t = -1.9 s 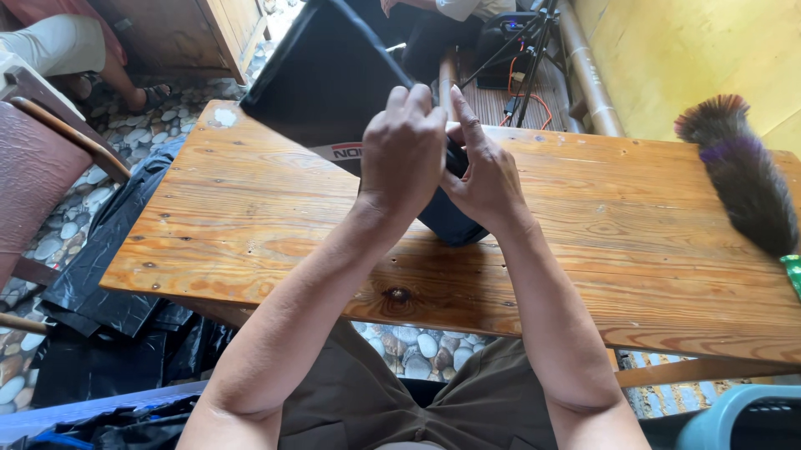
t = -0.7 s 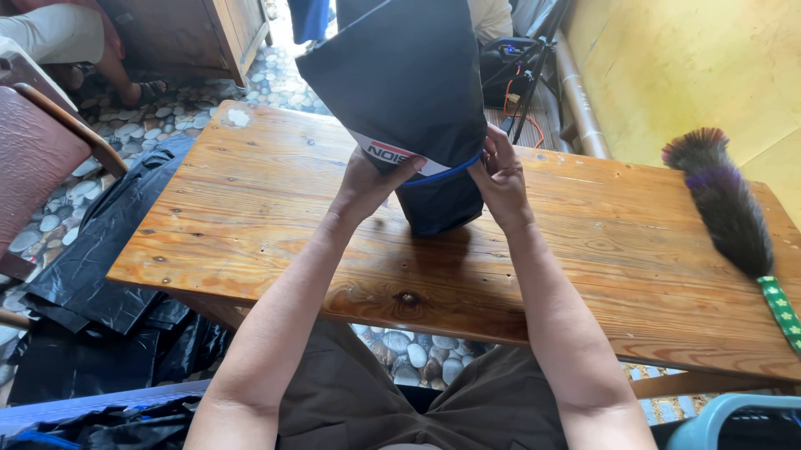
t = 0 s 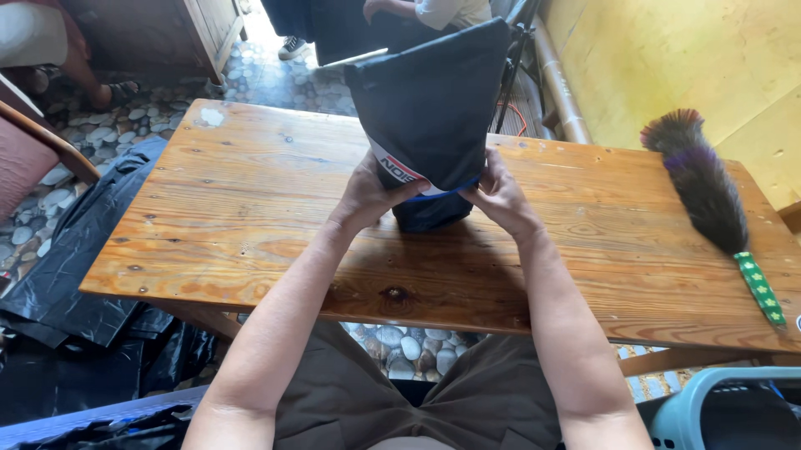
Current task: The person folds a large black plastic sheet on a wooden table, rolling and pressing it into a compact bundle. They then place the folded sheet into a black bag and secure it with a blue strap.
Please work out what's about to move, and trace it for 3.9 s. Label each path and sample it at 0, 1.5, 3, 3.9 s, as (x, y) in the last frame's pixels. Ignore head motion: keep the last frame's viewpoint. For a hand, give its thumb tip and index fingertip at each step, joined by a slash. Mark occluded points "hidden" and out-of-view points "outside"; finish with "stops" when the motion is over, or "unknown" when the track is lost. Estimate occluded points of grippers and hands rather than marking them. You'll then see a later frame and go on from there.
black zip pouch with blue trim and VISION logo: (425, 110) (443, 180) (453, 239) (445, 247)
left hand: (431, 189)/(405, 155) (436, 213)/(417, 174) (455, 221)/(448, 149) (446, 209)/(442, 206)
right hand: (454, 194)/(465, 154) (455, 211)/(458, 179) (465, 206)/(462, 181) (487, 225)/(484, 212)

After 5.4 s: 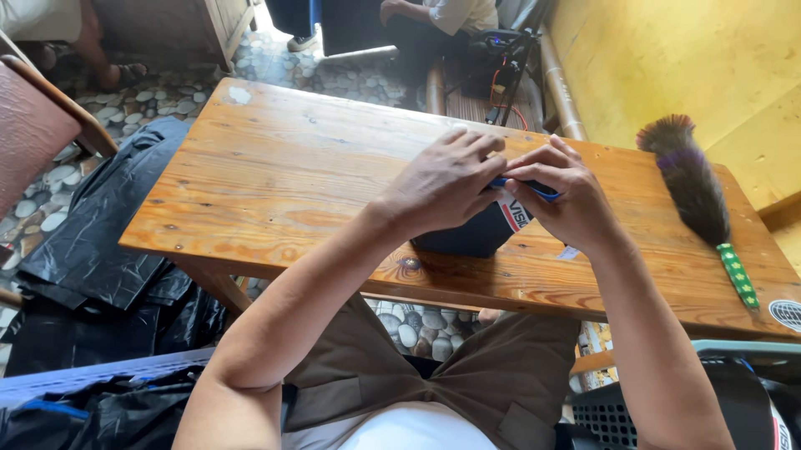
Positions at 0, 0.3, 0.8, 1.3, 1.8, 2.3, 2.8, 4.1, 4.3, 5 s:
left hand: (500, 194)/(503, 170) (496, 195)/(497, 174) (494, 193)/(493, 185) (487, 192)/(488, 187) (489, 197)/(487, 182) (502, 199)/(500, 183) (502, 199)/(499, 184) (494, 191)/(493, 185) (493, 196)/(488, 190) (497, 190)/(491, 178)
right hand: (506, 186)/(510, 180) (506, 187)/(508, 183) (508, 202)/(509, 176) (517, 199)/(524, 187) (508, 193)/(508, 177) (509, 192)/(509, 176) (511, 198)/(519, 181) (514, 196)/(513, 178) (502, 191)/(507, 174) (504, 183)/(508, 177)

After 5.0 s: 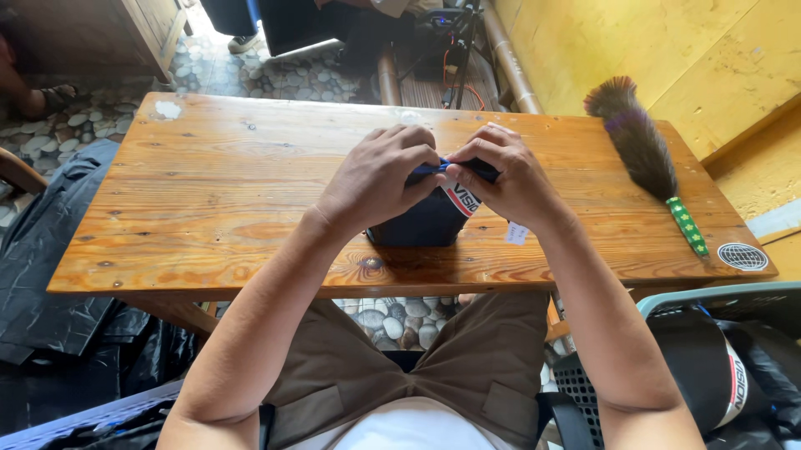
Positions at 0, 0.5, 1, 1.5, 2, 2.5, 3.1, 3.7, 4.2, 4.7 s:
black zip pouch with blue trim and VISION logo: (423, 207) (419, 202) (415, 205) (412, 203) (412, 203) (415, 207) (414, 202) (411, 208) (411, 209) (405, 207)
left hand: (441, 179)/(433, 167) (431, 175)/(414, 126) (414, 163)/(406, 152) (394, 159)/(390, 140) (404, 172)/(394, 137) (409, 179)/(406, 169) (414, 173)/(402, 140) (403, 173)/(404, 156) (401, 175)/(398, 167) (397, 172)/(403, 158)
right hand: (449, 170)/(452, 164) (444, 171)/(445, 162) (446, 169)/(443, 159) (424, 170)/(419, 157) (428, 169)/(421, 158) (424, 174)/(422, 159) (428, 163)/(424, 160) (378, 182)/(361, 167) (365, 167)/(377, 162) (385, 146)/(394, 148)

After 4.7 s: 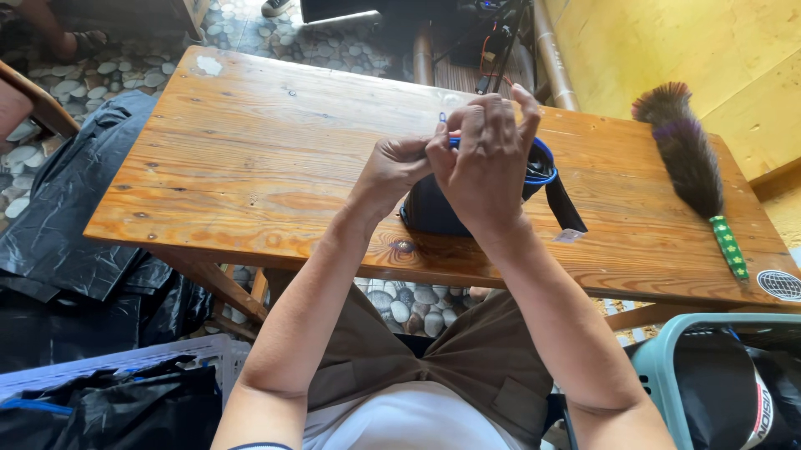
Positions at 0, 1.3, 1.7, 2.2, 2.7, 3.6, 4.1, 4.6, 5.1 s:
left hand: (447, 153)/(455, 139) (461, 154)/(477, 128) (473, 171)/(477, 142) (470, 159)/(469, 153) (479, 158)/(484, 130) (479, 156)/(469, 123) (469, 159)/(474, 124) (473, 167)/(463, 146) (473, 164)/(470, 141)
right hand: (446, 124)/(454, 127) (487, 173)/(489, 142) (484, 176)/(488, 155) (494, 168)/(492, 151) (489, 164)/(490, 152) (501, 154)/(501, 144) (491, 158)/(490, 138) stops

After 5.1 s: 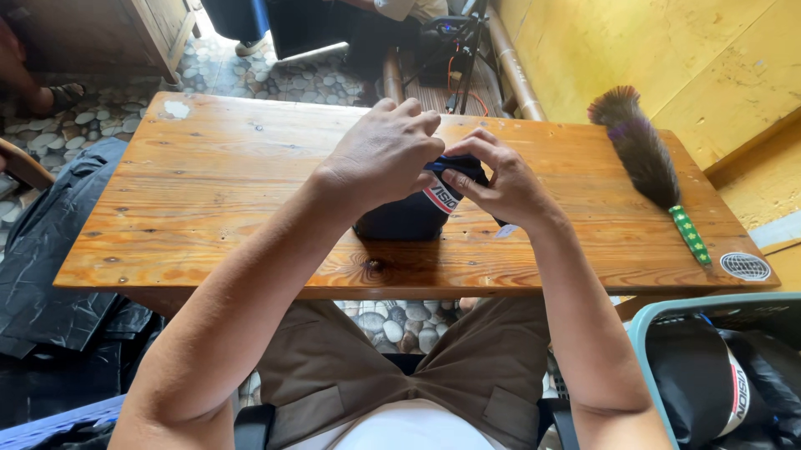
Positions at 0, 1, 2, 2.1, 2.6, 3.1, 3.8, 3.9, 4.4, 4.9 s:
black zip pouch with blue trim and VISION logo: (411, 204) (410, 198) (407, 197) (407, 197) (409, 199) (405, 203) (421, 191) (424, 181) (409, 179) (415, 181)
left hand: (431, 181)/(427, 160) (419, 176)/(421, 152) (404, 147)/(413, 153) (408, 146)/(418, 153) (424, 148)/(454, 151) (468, 158)/(481, 142) (436, 168)/(427, 141) (418, 147)/(399, 117) (367, 135)/(371, 148) (372, 142)/(375, 145)
right hand: (443, 176)/(441, 154) (438, 175)/(434, 156) (432, 176)/(432, 158) (433, 177)/(432, 158) (433, 181)/(435, 139) (436, 174)/(443, 152) (443, 187)/(440, 148) (450, 172)/(454, 143) (456, 160)/(451, 158) (441, 167)/(451, 161)

